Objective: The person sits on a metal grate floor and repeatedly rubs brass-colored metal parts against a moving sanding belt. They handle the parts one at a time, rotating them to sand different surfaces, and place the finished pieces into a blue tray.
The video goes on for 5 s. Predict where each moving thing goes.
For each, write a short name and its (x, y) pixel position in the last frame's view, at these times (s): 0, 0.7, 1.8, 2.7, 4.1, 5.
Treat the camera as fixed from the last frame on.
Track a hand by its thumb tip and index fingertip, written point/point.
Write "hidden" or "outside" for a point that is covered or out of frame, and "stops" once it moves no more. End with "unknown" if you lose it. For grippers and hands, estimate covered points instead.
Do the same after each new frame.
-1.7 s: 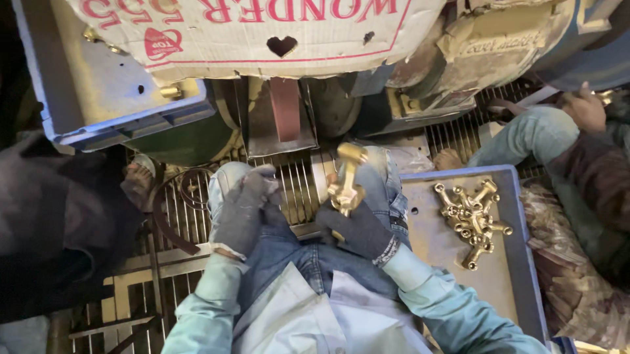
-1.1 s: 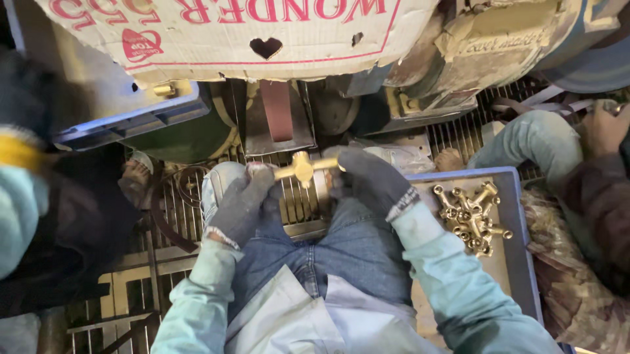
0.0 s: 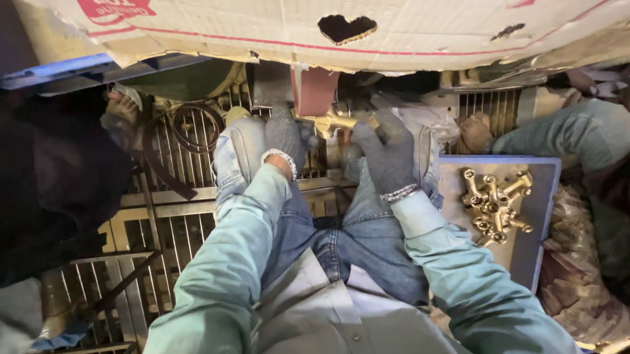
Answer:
brass cross-shaped faucet body: (329, 122) (326, 114) (317, 134) (304, 117) (348, 161) (322, 124)
left hand: (288, 105)/(301, 111) (272, 100)/(288, 114) (275, 134)/(277, 122) (272, 107)/(270, 111) (305, 179)/(305, 155) (315, 127)/(318, 132)
right hand: (359, 125)/(359, 124) (357, 113)/(353, 114) (365, 115)/(346, 117) (320, 139)/(333, 137) (339, 182)/(352, 135) (329, 118)/(326, 123)

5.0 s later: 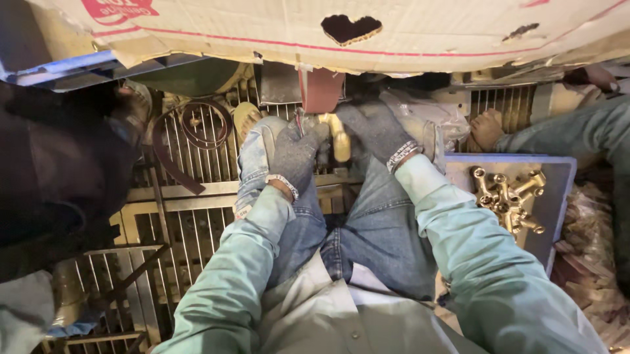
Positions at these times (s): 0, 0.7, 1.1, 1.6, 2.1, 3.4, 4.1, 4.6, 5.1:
brass cross-shaped faucet body: (331, 126) (362, 171) (377, 263) (339, 151) (327, 123) (333, 134) (326, 126) (334, 140) (190, 87)
left hand: (324, 128)/(327, 133) (329, 146)/(334, 143) (305, 153)/(317, 163) (289, 108)/(297, 123) (281, 104)/(292, 112) (286, 102)/(297, 116) (280, 101)/(289, 118) (279, 104)/(289, 122) (153, 81)/(162, 88)
right hand: (338, 120)/(335, 124) (353, 152)/(345, 148) (370, 201)/(354, 173) (358, 120)/(359, 136) (348, 117)/(348, 126) (356, 116)/(356, 129) (348, 116)/(347, 125) (346, 112)/(346, 123) (492, 210)/(518, 203)

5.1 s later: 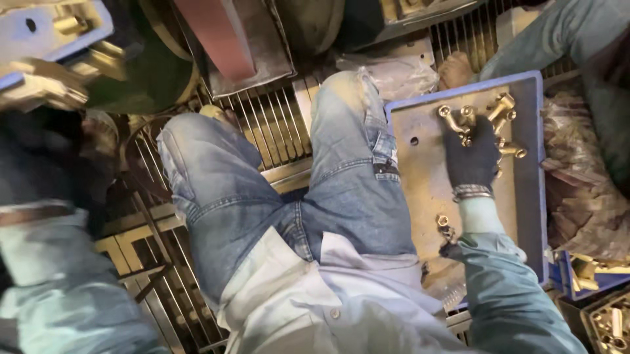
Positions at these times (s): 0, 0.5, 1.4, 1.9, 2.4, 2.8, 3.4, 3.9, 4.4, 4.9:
brass cross-shaped faucet body: (47, 87) outside outside hidden hidden hidden hidden hidden hidden hidden
brass cross-shaped faucet body: hidden (465, 128) (285, 126) (261, 83) (264, 85) (273, 85) (267, 95) (242, 90) (241, 102) (250, 106)
left hand: (40, 101)/(58, 107) (132, 105)/(147, 103) (238, 134)/(249, 137) (199, 82)/(223, 93) (215, 92)/(238, 103) (243, 86)/(260, 89) (214, 108)/(234, 115) (203, 101)/(211, 101) (232, 100)/(220, 101) (189, 109)/(214, 114)
right hand: (448, 128)/(472, 112) (463, 145)/(481, 119) (329, 112)/(308, 107) (300, 65)/(292, 68) (291, 71)/(285, 73) (281, 70)/(288, 65) (308, 67)/(301, 68) (285, 65)/(275, 72) (257, 117)/(264, 105) (293, 86)/(287, 93)

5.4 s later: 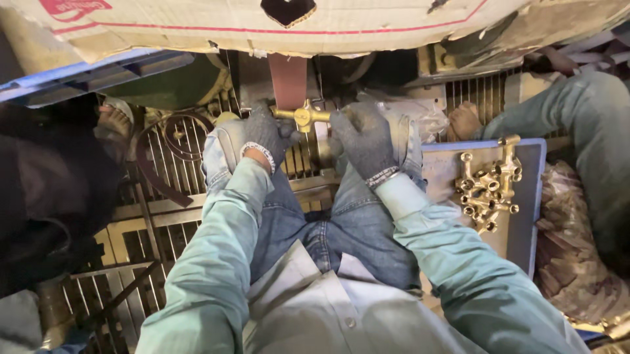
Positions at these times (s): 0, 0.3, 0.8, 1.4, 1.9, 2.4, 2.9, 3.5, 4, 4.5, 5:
brass cross-shaped faucet body: (304, 116) (307, 112) (308, 107) (313, 105) (317, 104) (304, 125) (290, 120) (286, 115) (284, 111) (287, 113) (336, 159)
left hand: (299, 137)/(279, 129) (280, 106)/(281, 108) (260, 99)/(274, 108) (285, 134)/(284, 131) (277, 111)/(272, 97) (266, 131)/(263, 115) (263, 121)/(262, 122) (248, 106)/(252, 114) (244, 99)/(255, 119) (245, 103)/(254, 110) (263, 150)/(275, 143)
right hand: (336, 116)/(337, 121) (340, 108)/(339, 111) (343, 92)/(336, 102) (342, 94)/(338, 87) (357, 96)/(348, 100) (345, 105)/(331, 108) (318, 110)/(305, 108) (322, 122)/(309, 112) (319, 119)/(323, 125) (329, 106)/(323, 112) (322, 193)/(324, 175)

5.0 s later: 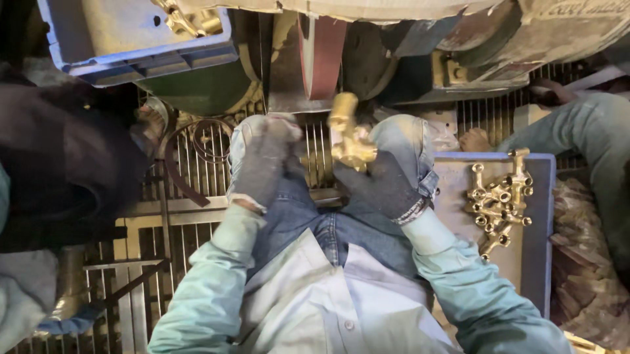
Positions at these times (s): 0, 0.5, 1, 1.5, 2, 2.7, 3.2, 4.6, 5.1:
brass cross-shaped faucet body: (349, 143) (332, 116) (327, 112) (329, 105) (331, 105) (316, 112) (307, 109) (335, 134) (332, 117)
left hand: (284, 125)/(295, 122) (286, 103)/(298, 123) (298, 107)/(300, 104) (283, 94)/(293, 103) (283, 88)/(295, 100) (277, 114)/(279, 106) (282, 111)/(278, 105) (295, 132)/(304, 122) (321, 131)/(320, 126)
right hand: (336, 173)/(337, 159) (367, 112)/(356, 105) (350, 101)/(349, 102) (355, 118)/(356, 93) (357, 115)/(355, 90) (355, 93)/(344, 106) (324, 129)/(328, 119) (345, 157)/(352, 113) (330, 133)/(330, 102)

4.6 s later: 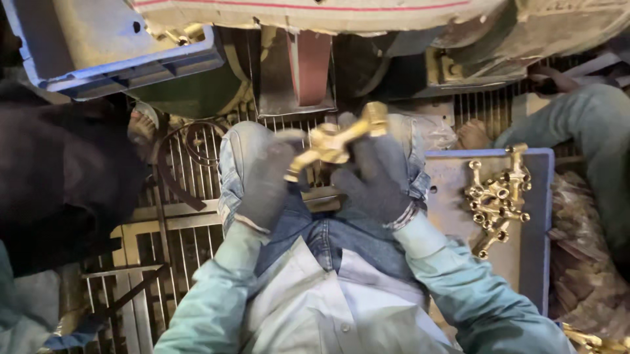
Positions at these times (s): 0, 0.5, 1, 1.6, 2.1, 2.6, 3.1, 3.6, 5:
brass cross-shaped faucet body: (330, 144) (326, 124) (317, 120) (324, 121) (336, 178) (312, 125) (307, 118) (306, 118) (310, 121)
left hand: (287, 144)/(297, 133) (315, 139)/(315, 133) (311, 121)/(312, 117) (313, 121)/(311, 125) (284, 146)/(296, 151) (273, 108)/(282, 127) (270, 106)/(275, 120) (268, 104)/(273, 116) (270, 103)/(280, 116)
right hand: (340, 167)/(347, 121) (325, 141)/(324, 109) (321, 111)/(325, 122) (330, 118)/(330, 119) (356, 177)/(341, 158) (335, 109)/(336, 123) (329, 104)/(335, 121) (327, 106)/(329, 115) (335, 119)/(333, 124)

